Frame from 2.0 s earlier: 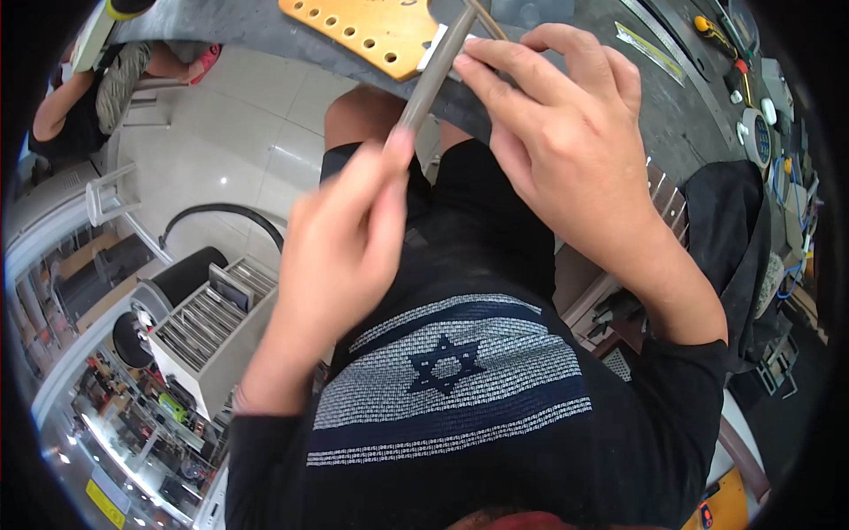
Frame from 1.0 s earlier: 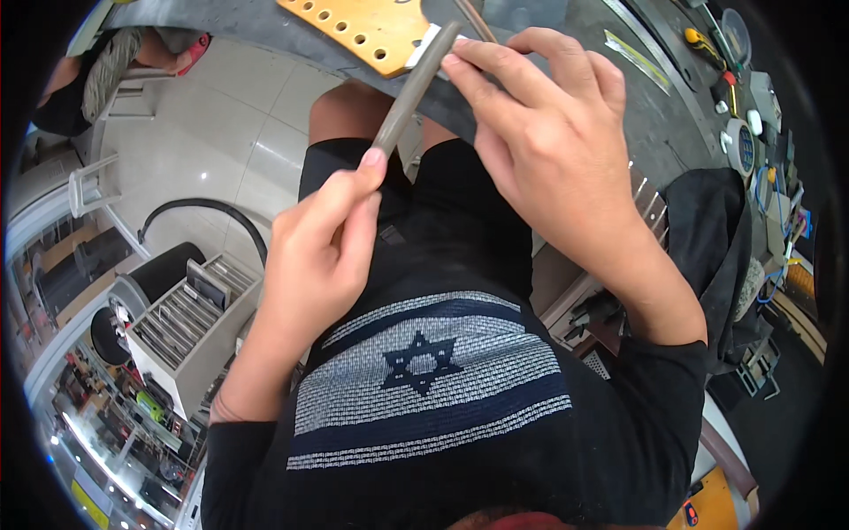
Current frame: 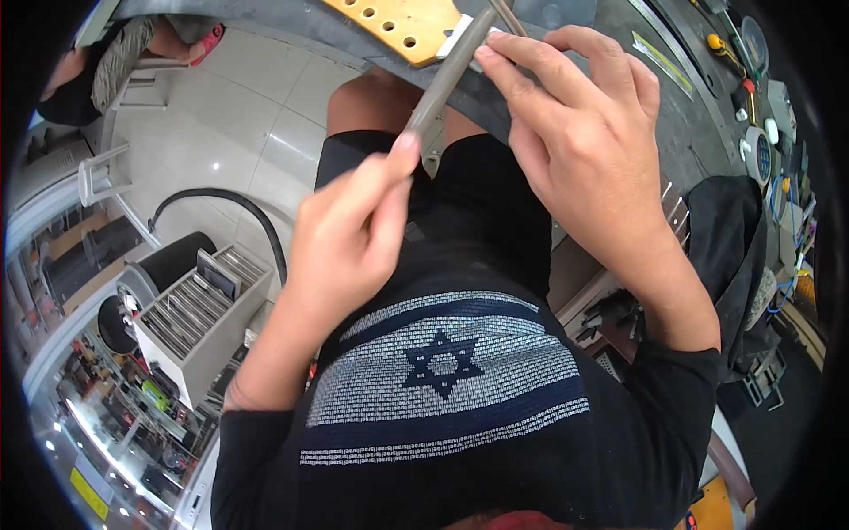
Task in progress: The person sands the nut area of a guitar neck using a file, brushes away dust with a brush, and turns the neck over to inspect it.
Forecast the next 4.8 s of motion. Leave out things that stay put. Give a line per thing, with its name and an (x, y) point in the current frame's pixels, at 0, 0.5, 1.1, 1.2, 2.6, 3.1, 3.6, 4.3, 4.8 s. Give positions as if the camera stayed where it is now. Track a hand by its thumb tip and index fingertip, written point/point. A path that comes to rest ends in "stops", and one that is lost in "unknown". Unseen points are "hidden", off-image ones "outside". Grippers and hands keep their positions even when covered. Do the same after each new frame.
Squier guitar neck: (440, 32) (436, 28) (436, 30) (446, 23) (524, 70) stops
half-round file with pale wooden handle: (438, 93) (466, 40) (435, 84) (480, 26) outside outside stops
left hand: (396, 178)/(417, 137) (431, 117)/(451, 77) (396, 177)/(414, 139) (446, 95)/(463, 66) outside outside (401, 93)/(401, 76) (402, 123)/(403, 100) (357, 124)/(351, 119)
right hand: (534, 107)/(487, 55) (534, 107)/(486, 52) (530, 107)/(480, 53) (539, 109)/(494, 51) (438, 227)/(450, 220) (418, 211)/(396, 175) (441, 87)/(452, 75) (400, 138)/(412, 127) (758, 80)/(767, 94)

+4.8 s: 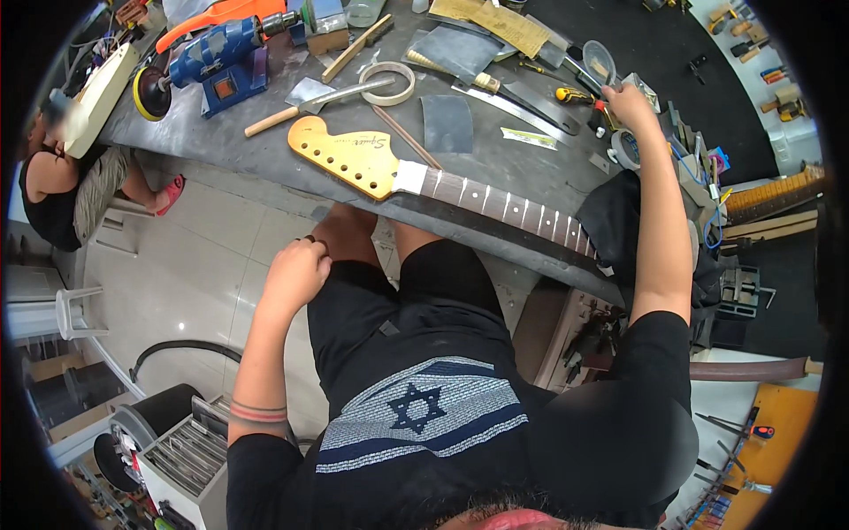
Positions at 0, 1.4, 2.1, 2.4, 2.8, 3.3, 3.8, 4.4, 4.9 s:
black brush with red and green bands: (604, 98) (354, 151) (329, 151) (312, 156) (337, 136) (350, 117) (306, 87) (305, 168) (320, 178)
left hand: (326, 261)/(320, 258) (401, 153)/(411, 138) (376, 171)/(384, 156) (359, 178)/(367, 164) (385, 164)/(392, 153) (386, 147)/(391, 136) (353, 110)/(353, 89) (376, 181)/(373, 171) (378, 193)/(377, 172)
right hand: (603, 88)/(616, 92) (444, 279)/(439, 269) (438, 280)/(435, 269) (438, 280)/(436, 269) (438, 280)/(437, 271) (439, 282)/(436, 272) (446, 285)/(442, 273) (450, 295)/(435, 275) (441, 289)/(431, 268)

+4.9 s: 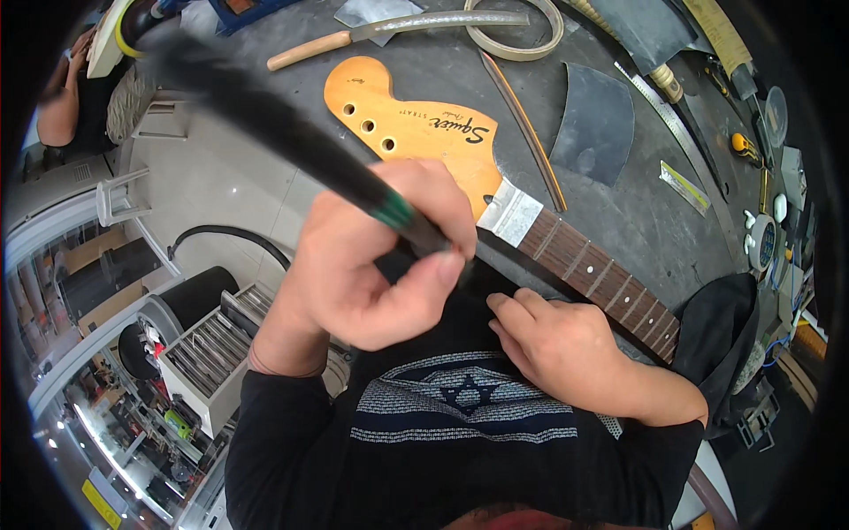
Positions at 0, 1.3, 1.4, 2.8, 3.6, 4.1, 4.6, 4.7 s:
black brush with red and green bands: (371, 196) (494, 256) (502, 243) (559, 84) stops
left hand: (464, 248)/(471, 219) (495, 244)/(515, 229) (488, 254)/(510, 240) (622, 117)/(639, 54) unknown
right hand: (504, 331)/(503, 304) (502, 331)/(499, 316) (500, 332)/(498, 316) (500, 331)/(495, 313) (501, 323)/(500, 307) (504, 326)/(505, 314) (509, 347)/(509, 334) (528, 332)/(533, 304)

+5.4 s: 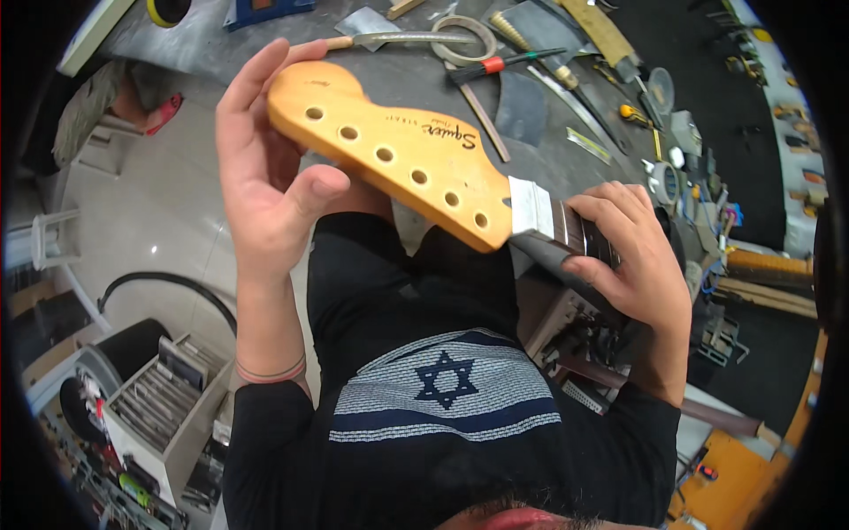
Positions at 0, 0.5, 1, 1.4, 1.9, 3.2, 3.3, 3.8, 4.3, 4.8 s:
Squier guitar neck: (541, 215) (603, 386) (611, 442) (611, 458) (603, 459) (469, 160) (502, 175) (477, 156) stops
left hand: (345, 183)/(276, 43) (353, 489)/(49, 298) (422, 525)/outside (443, 527)/outside outside (421, 110)/(426, 86) (488, 141)/(499, 122) (574, 274)/(585, 277) (565, 265)/(571, 262) (564, 267)/(570, 264)
right hand: (563, 269)/(572, 207) (612, 374)/(626, 317) (624, 402)/(633, 349) (627, 409)/(633, 359) (625, 413)/(626, 361) (613, 254)/(615, 257) (631, 270)/(625, 282) (619, 256)/(606, 259) (604, 267)/(598, 272) (609, 268)/(601, 273)

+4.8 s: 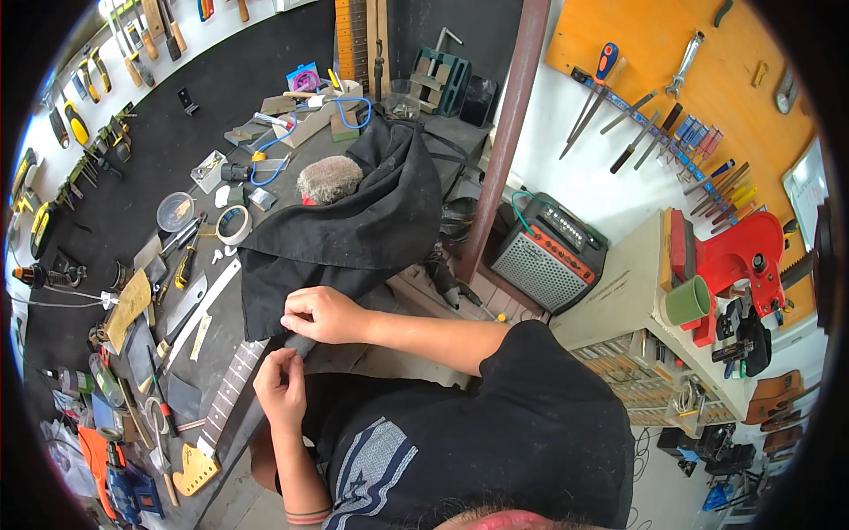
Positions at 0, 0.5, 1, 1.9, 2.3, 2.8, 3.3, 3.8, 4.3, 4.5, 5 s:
half-round file with pale wooden handle: (161, 453) (161, 453) (161, 453) (161, 453) (161, 453) (161, 453) (161, 453) (161, 453) (170, 448) (170, 448) (182, 487)
long dark file with brown wooden handle: (586, 109) (586, 109) (586, 109) (586, 109) (586, 109) (586, 109) (586, 109) (546, 117) (189, 343) (205, 335) (189, 336)
left hand: (294, 358)/(291, 353) (293, 359)/(287, 350) (306, 353)/(297, 342) (304, 352)/(299, 344) (297, 375)/(294, 368) (289, 383)/(286, 377) (316, 366)/(315, 360) (270, 422)/(263, 417) (171, 471)/(164, 469) (169, 474)/(168, 477) (197, 512)/(191, 497)
right hand: (285, 322)/(297, 321) (550, 72)/(549, 83) (617, 64)/(622, 69) (513, 25)/(523, 15) (234, 72)/(232, 70) (290, 34)/(291, 17) (601, 63)/(604, 67) (542, 23)/(534, 15) (184, 390)/(170, 396) (196, 380)/(186, 392) (238, 405)/(210, 395)

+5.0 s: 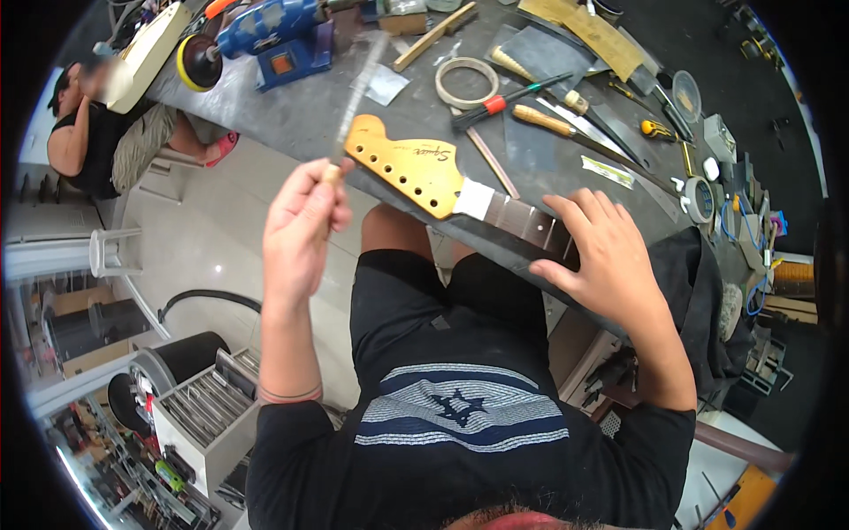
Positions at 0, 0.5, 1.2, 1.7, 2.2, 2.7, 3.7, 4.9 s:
Squier guitar neck: (504, 212) (455, 188) (617, 287) (617, 287) (617, 287) (617, 287) (432, 188) (431, 179)
half-round file with pale wooden handle: (345, 132) (367, 179) (465, 195) (519, 202) (528, 208) (517, 227) (361, 189) (411, 187)
left hand: (324, 182)/(341, 159) (343, 227)/(364, 198) (432, 255)/(456, 220) (466, 271)/(506, 201) (475, 269)/(516, 200) (465, 287)/(513, 235) (354, 253)/(343, 213) (393, 245)/(403, 212)
right hand: (548, 250)/(555, 206) (496, 232)/(506, 197) (511, 192)/(514, 191) (556, 228)/(564, 215) (575, 246)/(575, 218) (557, 244)/(554, 219) (465, 230)/(442, 195) (466, 230)/(422, 191)

